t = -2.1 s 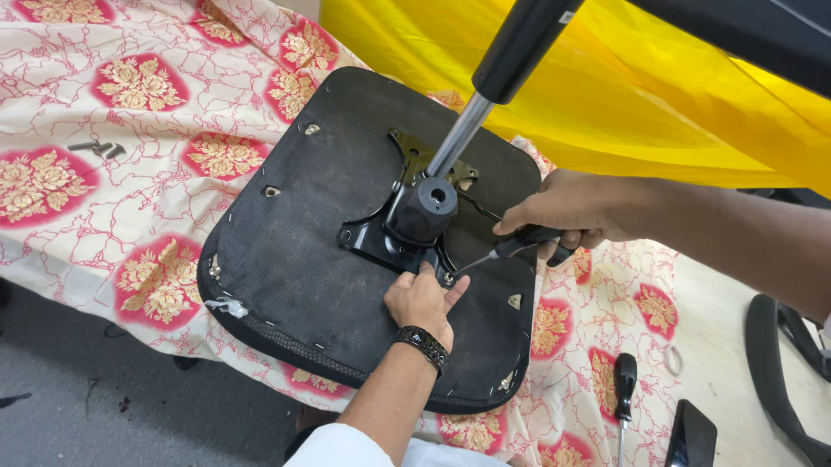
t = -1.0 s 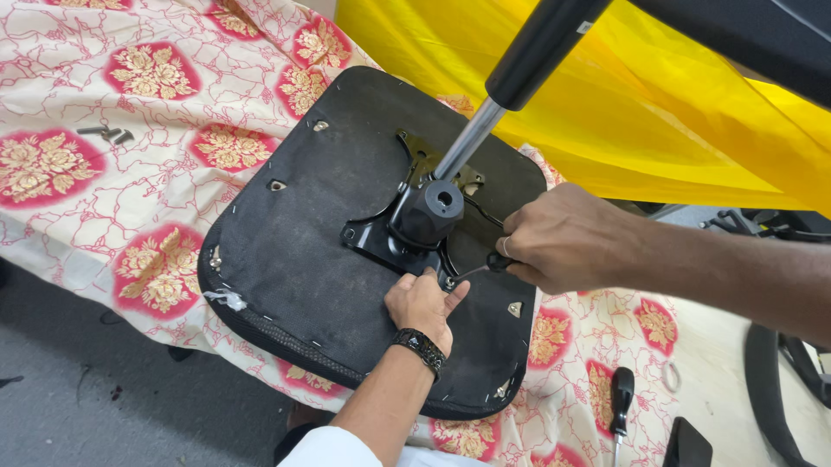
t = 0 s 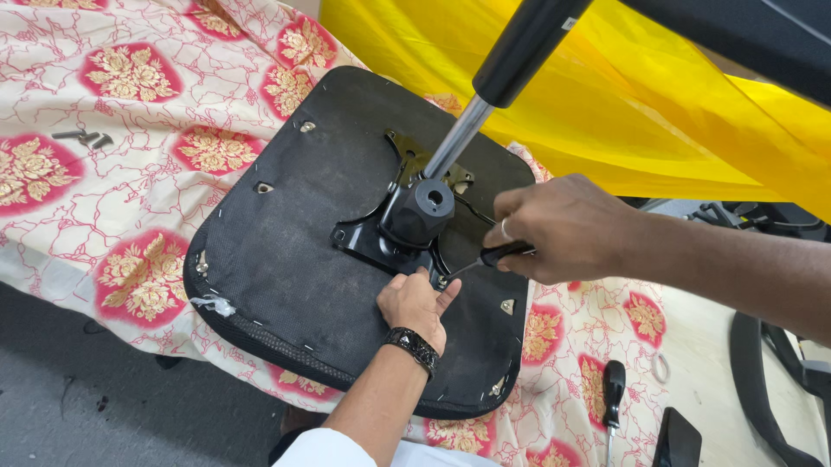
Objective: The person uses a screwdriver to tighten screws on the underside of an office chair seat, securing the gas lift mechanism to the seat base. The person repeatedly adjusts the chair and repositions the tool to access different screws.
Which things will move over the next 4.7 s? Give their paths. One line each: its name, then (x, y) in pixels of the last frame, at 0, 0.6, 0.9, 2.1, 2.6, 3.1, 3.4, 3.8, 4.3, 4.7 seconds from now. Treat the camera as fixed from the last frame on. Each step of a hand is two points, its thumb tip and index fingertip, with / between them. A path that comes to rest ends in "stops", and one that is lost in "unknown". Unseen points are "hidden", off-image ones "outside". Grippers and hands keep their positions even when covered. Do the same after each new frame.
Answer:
black-handled screwdriver: (496, 254) (501, 261) (482, 259) (497, 264) (506, 259) (489, 267) (497, 260) (489, 267) (489, 272) (499, 260)
left hand: (427, 273)/(424, 280) (426, 273)/(420, 272) (427, 270)/(427, 273) (438, 294)/(428, 287) (436, 291)/(425, 284) stops
right hand: (512, 269)/(497, 247) (519, 277)/(504, 250) (470, 256)/(479, 204) (516, 277)/(508, 254) (508, 253)/(555, 255) (506, 285)/(499, 256) (490, 252)/(519, 260) (504, 273)/(505, 255) (510, 282)/(508, 262) (498, 253)/(529, 260)

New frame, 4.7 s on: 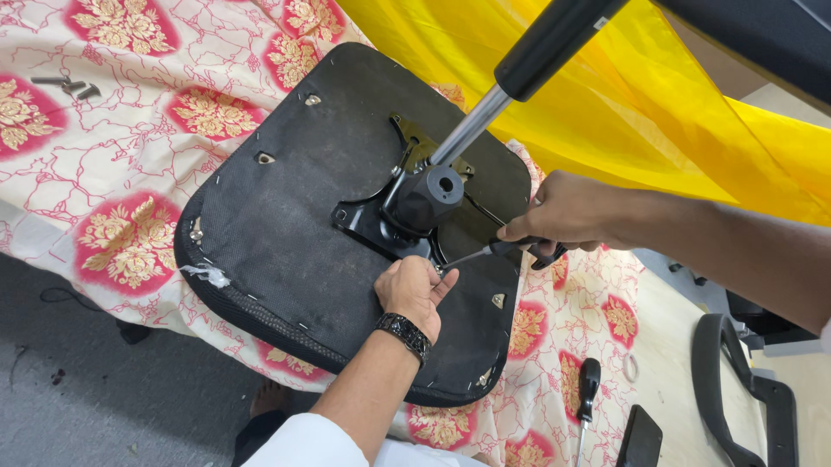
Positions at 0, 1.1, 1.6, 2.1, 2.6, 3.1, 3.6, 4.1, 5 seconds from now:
black-handled screwdriver: (505, 246) (496, 256) (499, 258) (523, 247) (511, 322) (507, 313) (496, 303) (490, 275) (461, 207)
chair base with gas lift and mounting plate: (453, 144) (457, 144) (456, 145) (462, 144) (461, 142) (469, 153) (461, 141) (460, 145) (465, 137)
left hand: (432, 272)/(426, 267) (434, 273)/(425, 266) (431, 271)/(423, 267) (437, 266)/(427, 267) (450, 248)/(442, 259) (453, 260)/(440, 269) (428, 270)/(426, 277) (425, 281)/(417, 278) (435, 282)/(425, 273)
right hand: (506, 239)/(533, 248) (512, 277)/(506, 244) (505, 269)/(534, 255) (527, 265)/(563, 255) (493, 350)/(501, 378) (484, 329)/(485, 350) (476, 321)/(473, 333) (460, 284)/(458, 295) (445, 208)/(443, 242)

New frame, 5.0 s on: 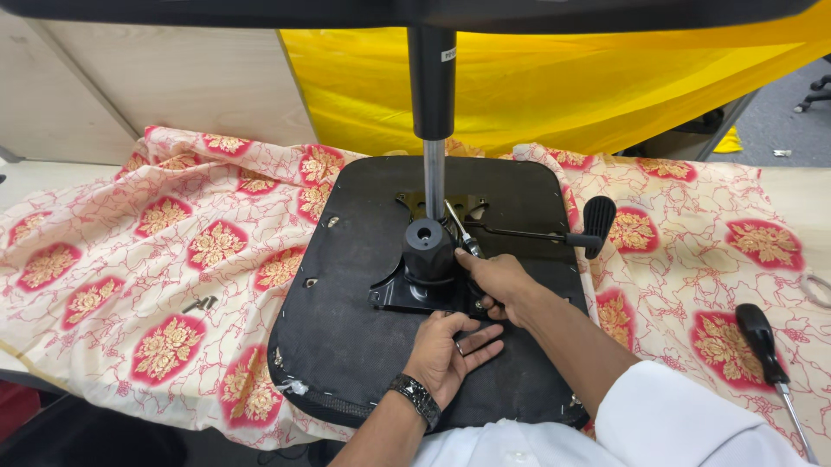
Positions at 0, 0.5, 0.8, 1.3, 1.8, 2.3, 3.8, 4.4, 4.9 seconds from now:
black-handled screwdriver: (470, 244) (471, 238) (469, 235) (469, 237) (466, 237) (469, 239) (547, 329) (552, 272) (527, 273)
left hand: (472, 320)/(463, 316) (427, 290)/(446, 318) (462, 311)/(466, 313) (440, 334)/(430, 320) (482, 352)/(455, 319) (490, 353)/(455, 317) (471, 325)/(457, 329) (473, 325)/(464, 331) (478, 321)/(463, 332)
right hand: (457, 252)/(472, 281) (449, 249)/(473, 277) (448, 249)/(471, 278) (451, 248)/(472, 282) (452, 247)/(470, 283) (453, 253)/(469, 285) (552, 346)/(555, 357) (559, 271)/(578, 263) (520, 260)/(555, 273)

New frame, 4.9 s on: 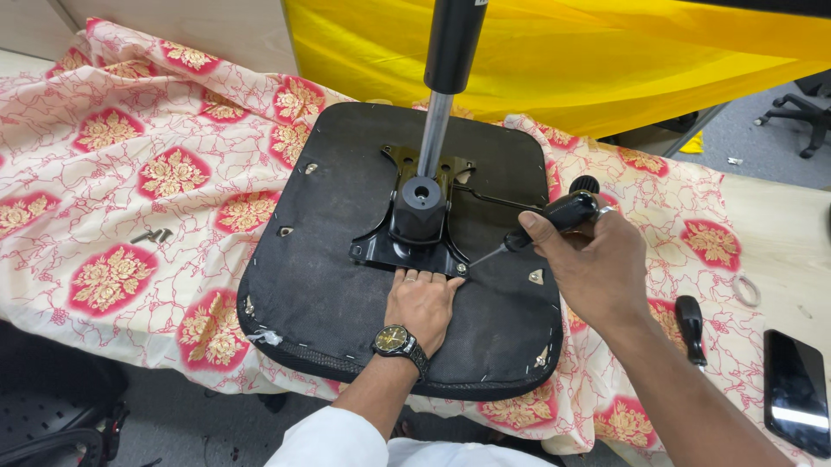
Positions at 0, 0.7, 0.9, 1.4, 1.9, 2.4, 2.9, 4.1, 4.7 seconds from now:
black-handled screwdriver: (525, 236) (499, 222) (498, 223) (487, 217) (486, 218) (485, 214) stops
right hand: (523, 221)/(550, 239) (485, 199)/(522, 204) (485, 197)/(521, 200) (470, 187)/(512, 153) (482, 188)/(509, 153) (473, 171)/(497, 142) (485, 182)/(493, 157) (485, 114)/(505, 169) (488, 110)/(493, 165)

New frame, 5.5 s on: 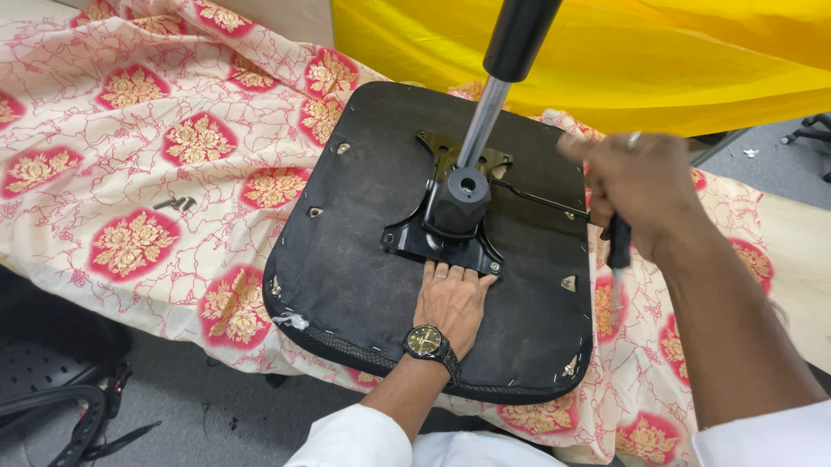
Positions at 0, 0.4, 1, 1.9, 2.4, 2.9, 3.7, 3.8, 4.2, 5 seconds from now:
black-handled screwdriver: (619, 243) (555, 318) (544, 308) (565, 319) hidden hidden hidden hidden hidden hidden
chair base with gas lift and mounting plate: (475, 140) (475, 138) (475, 138) (468, 135) (454, 141) (449, 128) (463, 138) (464, 135) (478, 151) (450, 136)
left hand: (490, 280)/(469, 288) (478, 284)/(466, 286) (481, 284)/(468, 279) (428, 236)/(449, 262) (423, 238)/(440, 265) (419, 232)/(453, 272) (474, 276)/(469, 278) (483, 281)/(475, 284) (475, 285)/(505, 248) (456, 307)/(454, 263)
right hand: (561, 151)/(586, 183) (475, 272)/(500, 250) (457, 247)/(494, 269) (492, 223)/(511, 266) (499, 253)/(507, 261) (481, 298)/(501, 275) (478, 292)/(486, 271) (475, 291)/(490, 270) (477, 283)/(490, 279) (491, 289)/(520, 293)

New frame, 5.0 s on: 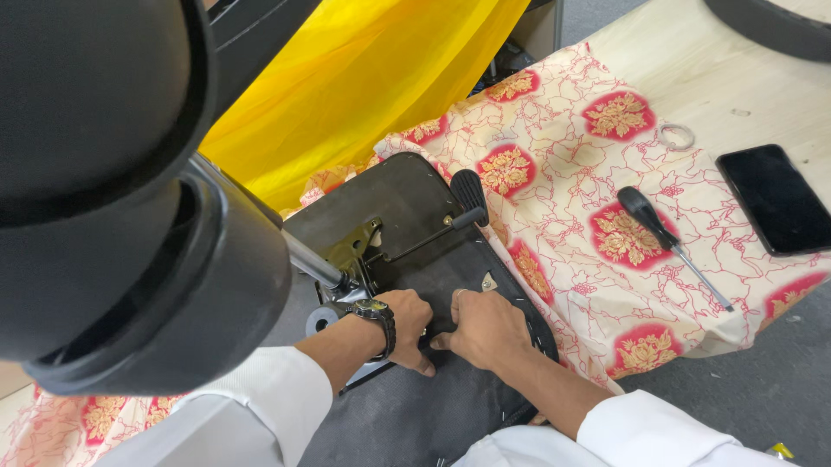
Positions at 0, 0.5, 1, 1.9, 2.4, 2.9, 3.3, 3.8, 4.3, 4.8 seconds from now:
black-handled screwdriver: hidden hidden hidden (473, 374) (458, 346) (467, 270) (440, 281) (381, 300) (389, 323) hidden
chair base with gas lift and mounting plate: (309, 261) (298, 257) (293, 256) (255, 179) (304, 250) (307, 262) (322, 272) (327, 277) (327, 291) (308, 242)
left hand: (427, 378)/(404, 336) (423, 380)/(390, 330) (405, 375)/(386, 328) (410, 364)/(400, 318) (407, 363)/(392, 318) (408, 367)/(390, 324) (413, 369)/(393, 327) (423, 307)/(422, 254) (428, 272)/(415, 251) (384, 255)/(381, 261)
right hand: (434, 348)/(463, 322) (429, 349)/(462, 327) (429, 350)/(465, 330) (477, 350)/(499, 313) (464, 316)/(478, 303) (478, 239)/(481, 242) (431, 268)/(460, 230) (366, 306)/(355, 258) (363, 304)/(354, 286) (364, 251)/(378, 300)

